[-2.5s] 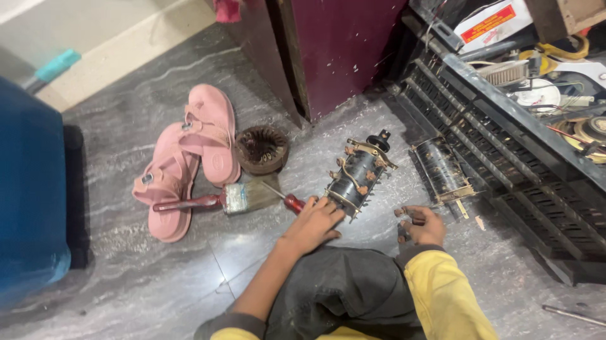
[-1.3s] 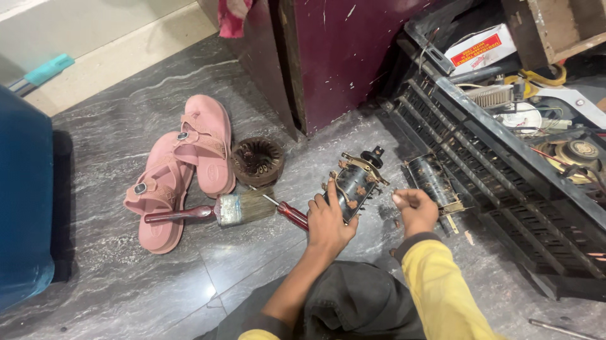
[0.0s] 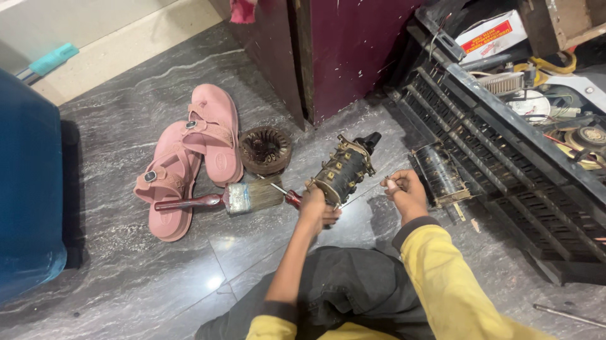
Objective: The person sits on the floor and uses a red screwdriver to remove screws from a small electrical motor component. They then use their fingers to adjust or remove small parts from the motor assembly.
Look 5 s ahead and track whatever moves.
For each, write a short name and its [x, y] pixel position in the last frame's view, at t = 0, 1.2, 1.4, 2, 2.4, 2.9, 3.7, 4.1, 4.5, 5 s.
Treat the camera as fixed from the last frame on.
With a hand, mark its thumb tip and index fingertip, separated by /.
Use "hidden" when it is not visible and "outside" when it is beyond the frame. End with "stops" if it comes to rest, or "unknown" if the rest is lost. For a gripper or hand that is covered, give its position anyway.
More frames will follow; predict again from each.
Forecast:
black cylindrical motor component with knob: [345, 170] [342, 175] [343, 181] [347, 184] stops
left hand: [313, 180]/[331, 196] [341, 202]/[319, 162] [339, 209]/[321, 165] [352, 212]/[333, 168] [353, 198]/[322, 161] [334, 175]/[324, 157] [338, 187]/[345, 168] stops
right hand: [387, 180]/[391, 175] [372, 192]/[371, 184] [372, 191]/[372, 185] [366, 192]/[366, 187] [367, 187]/[364, 181] [362, 175]/[355, 172] [348, 178]/[347, 174] [351, 180]/[353, 174] [346, 181]/[348, 176] [347, 180]/[348, 176]

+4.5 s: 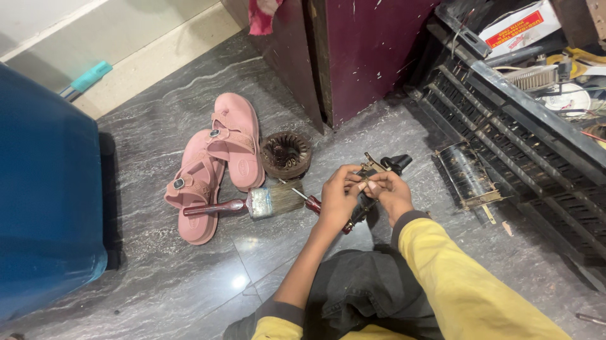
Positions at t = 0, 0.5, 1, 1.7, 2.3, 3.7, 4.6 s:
left hand: [362, 184]/[360, 168] [361, 187]/[363, 170] [359, 184]/[357, 164] [357, 183]/[347, 163] [357, 182]/[342, 164] [357, 184]/[347, 160] [357, 183]/[345, 151]

